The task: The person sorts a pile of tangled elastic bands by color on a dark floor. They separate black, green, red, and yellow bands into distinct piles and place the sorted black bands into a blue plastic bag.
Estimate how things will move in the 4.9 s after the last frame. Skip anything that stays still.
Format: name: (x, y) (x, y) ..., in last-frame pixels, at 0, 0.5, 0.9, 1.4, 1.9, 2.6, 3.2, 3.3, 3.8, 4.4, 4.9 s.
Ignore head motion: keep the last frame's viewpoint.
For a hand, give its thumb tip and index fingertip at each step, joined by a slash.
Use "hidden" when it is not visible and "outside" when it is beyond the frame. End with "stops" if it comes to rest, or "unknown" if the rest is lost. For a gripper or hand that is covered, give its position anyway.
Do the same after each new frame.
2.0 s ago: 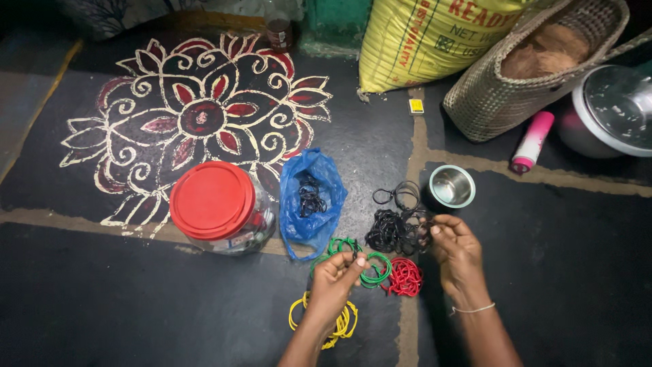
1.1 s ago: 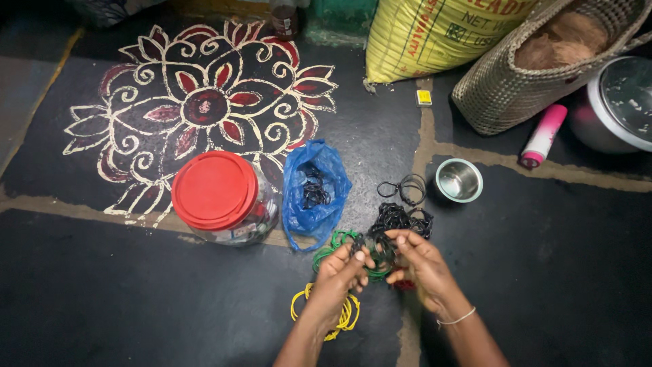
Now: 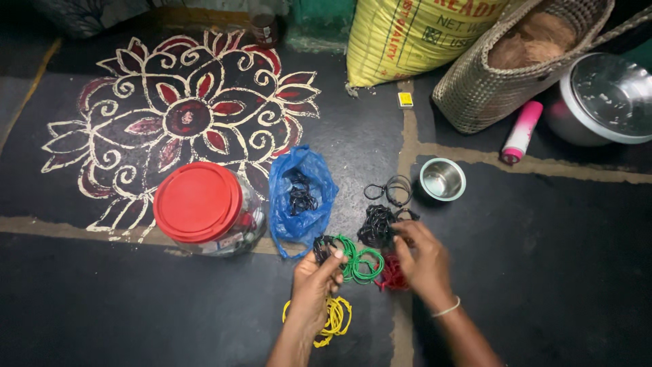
bundle of black elastic bands: (326, 248) (333, 250) (334, 251) (335, 255) (337, 253) (335, 254) (340, 254) (340, 254) (356, 264) (355, 266) (336, 249)
left hand: (339, 253)/(337, 252) (348, 258)/(350, 253) (351, 259)/(352, 252) (358, 265)/(353, 265) (357, 264)/(356, 263) (354, 262)/(355, 258) (361, 264)/(357, 259) (360, 264)/(358, 258) (367, 287)/(364, 275) (365, 282)/(367, 280) (345, 254)/(344, 261)
right hand: (396, 239)/(393, 225) (396, 236)/(401, 227) (395, 240)/(389, 237) (379, 246)/(375, 242) (411, 236)/(415, 226) (416, 226)/(413, 224) (377, 253)/(374, 246) (378, 253)/(374, 247) (369, 271)/(356, 244) (366, 271)/(357, 249) (406, 239)/(409, 229)

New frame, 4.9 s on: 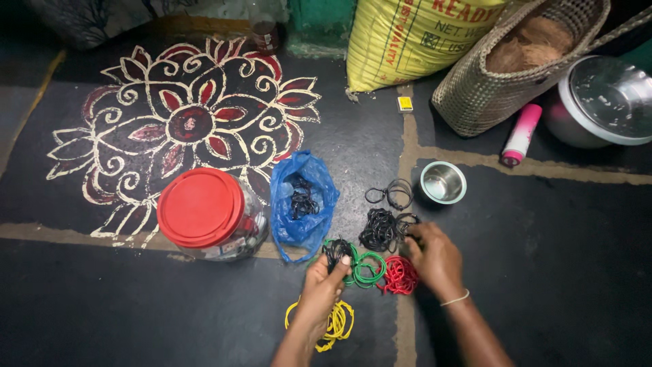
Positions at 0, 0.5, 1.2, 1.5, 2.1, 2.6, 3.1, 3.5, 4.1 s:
bundle of black elastic bands: (338, 253) (337, 254) (344, 256) (352, 263) (342, 253) stops
left hand: (347, 258)/(346, 264) (349, 259)/(347, 265) (358, 264)/(362, 262) (372, 276)/(368, 268) (358, 265)/(356, 261) (361, 268)/(360, 262) (361, 266)/(358, 260) stops
right hand: (408, 242)/(410, 232) (415, 232)/(423, 228) (391, 242)/(386, 242) (375, 252)/(370, 251) (412, 237)/(417, 223) (418, 236)/(424, 233) (419, 229)/(423, 223) (421, 229)/(425, 220) (365, 271)/(364, 260)

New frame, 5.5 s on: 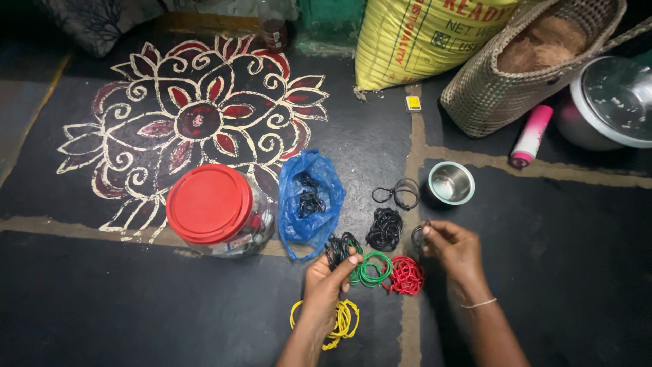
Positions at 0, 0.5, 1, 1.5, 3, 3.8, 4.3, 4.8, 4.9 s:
bundle of black elastic bands: (341, 250) (357, 254) (360, 261) (347, 252) (349, 255) (366, 269) (375, 268) (319, 192) (310, 197)
left hand: (356, 258)/(355, 252) (379, 274)/(372, 261) (378, 277)/(377, 269) (364, 263)/(360, 259) (370, 272)/(363, 259) (370, 290)/(372, 270) (321, 244)/(301, 217) (309, 239)/(298, 231) (306, 238)/(292, 227)
right hand: (426, 229)/(424, 225) (388, 249)/(388, 242) (378, 256)/(378, 249) (427, 238)/(427, 232) (372, 265)/(366, 262) (369, 284)/(364, 258) (371, 273)/(372, 260) (325, 188)/(318, 186) (313, 192)/(307, 191)

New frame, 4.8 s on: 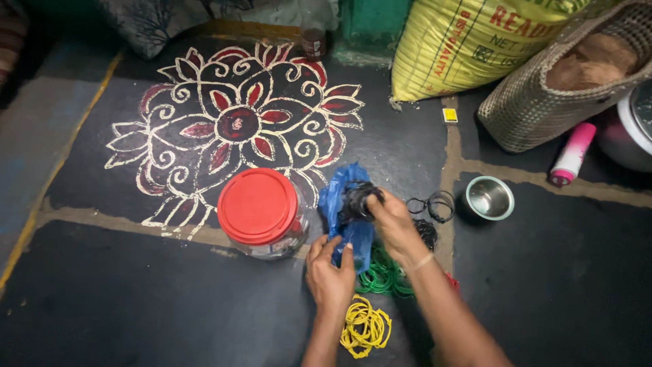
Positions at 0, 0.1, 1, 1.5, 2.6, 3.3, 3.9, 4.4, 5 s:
bundle of black elastic bands: (360, 201) (349, 205) (338, 215) stops
bunch of black elastic bands: (434, 206) (434, 206) (417, 203) (455, 230) (404, 275) (402, 272) (390, 269) (389, 263) (385, 260)
left hand: (348, 247)/(337, 238) (345, 246)/(331, 234) (357, 251)/(341, 226) (366, 255)/(354, 231) (402, 275)/(404, 262) (402, 275)/(409, 277) (407, 278)/(405, 268) (397, 273)/(398, 276) (394, 273)/(392, 277)
right hand: (367, 198)/(358, 195) (353, 201)/(346, 199) (413, 197)/(411, 191) (457, 245)/(451, 232) (428, 275)/(423, 253) (464, 251)/(464, 244) (448, 257)/(450, 251) (425, 262)/(434, 249) (471, 240)/(469, 237)

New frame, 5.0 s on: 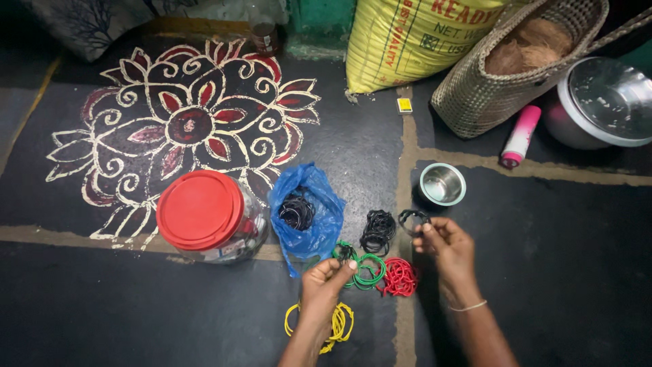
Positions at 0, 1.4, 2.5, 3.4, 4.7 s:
bunch of black elastic bands: (346, 254) (354, 265) (357, 260) (345, 257) (340, 258)
left hand: (352, 266)/(351, 270) (363, 277)/(363, 270) (361, 270)/(362, 264) (356, 270)/(352, 254) (348, 264)/(346, 255)
right hand: (426, 227)/(424, 224) (377, 250)/(374, 242) (377, 259)/(374, 253) (387, 255)/(386, 240) (417, 240)/(420, 230)

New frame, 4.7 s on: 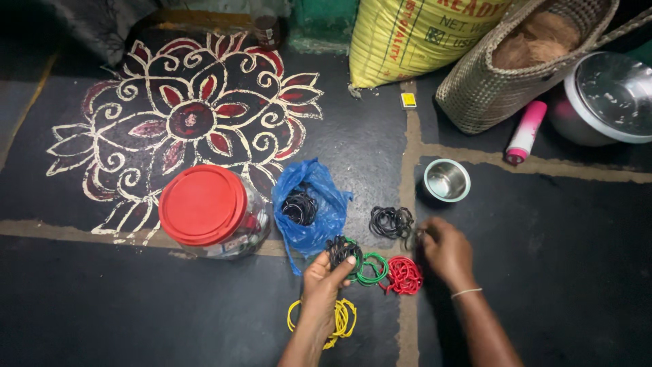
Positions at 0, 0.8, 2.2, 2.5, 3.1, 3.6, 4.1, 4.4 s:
bunch of black elastic bands: (344, 253) (352, 259) (346, 257) (344, 256) (353, 260) (360, 264) (368, 262) (370, 269)
left hand: (353, 259)/(350, 250) (365, 266)/(360, 253) (353, 263)/(351, 251) (353, 263)/(350, 250) (358, 268)/(354, 256) (366, 277)/(367, 259) (361, 271)/(357, 248) (377, 285)/(358, 240)
right hand: (422, 236)/(425, 226) (371, 264)/(367, 249) (402, 243)/(408, 223) (398, 241)/(403, 235) (376, 259)/(372, 251) (366, 276)/(359, 239) (364, 268)/(364, 239) (363, 265)/(363, 250)

